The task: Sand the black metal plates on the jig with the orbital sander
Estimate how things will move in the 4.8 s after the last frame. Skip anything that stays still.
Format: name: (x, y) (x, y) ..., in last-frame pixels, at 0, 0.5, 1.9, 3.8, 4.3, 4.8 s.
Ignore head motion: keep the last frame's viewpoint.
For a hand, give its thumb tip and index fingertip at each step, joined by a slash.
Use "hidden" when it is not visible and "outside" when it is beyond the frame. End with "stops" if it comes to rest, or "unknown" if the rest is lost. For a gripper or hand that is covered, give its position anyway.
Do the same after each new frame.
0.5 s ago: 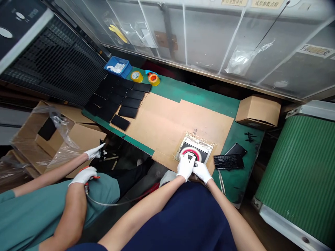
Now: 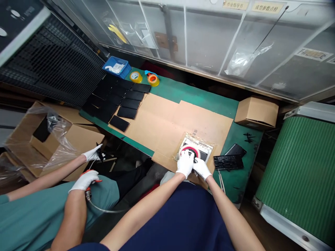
orbital sander with red and white pad: (191, 153) (194, 155) (198, 148) (182, 156) stops
black metal plate: (199, 151) (199, 151) (199, 151) (172, 192) (169, 183) (157, 142)
left hand: (193, 154)/(190, 152) (198, 157)/(194, 153) (202, 153)/(197, 144) (157, 156)/(189, 162) (157, 157)/(175, 157) (159, 140)/(160, 138)
right hand: (191, 163)/(191, 163) (194, 164)/(194, 164) (196, 156)/(198, 158) (191, 174)/(201, 154) (186, 165)/(189, 152) (195, 169)/(198, 162)

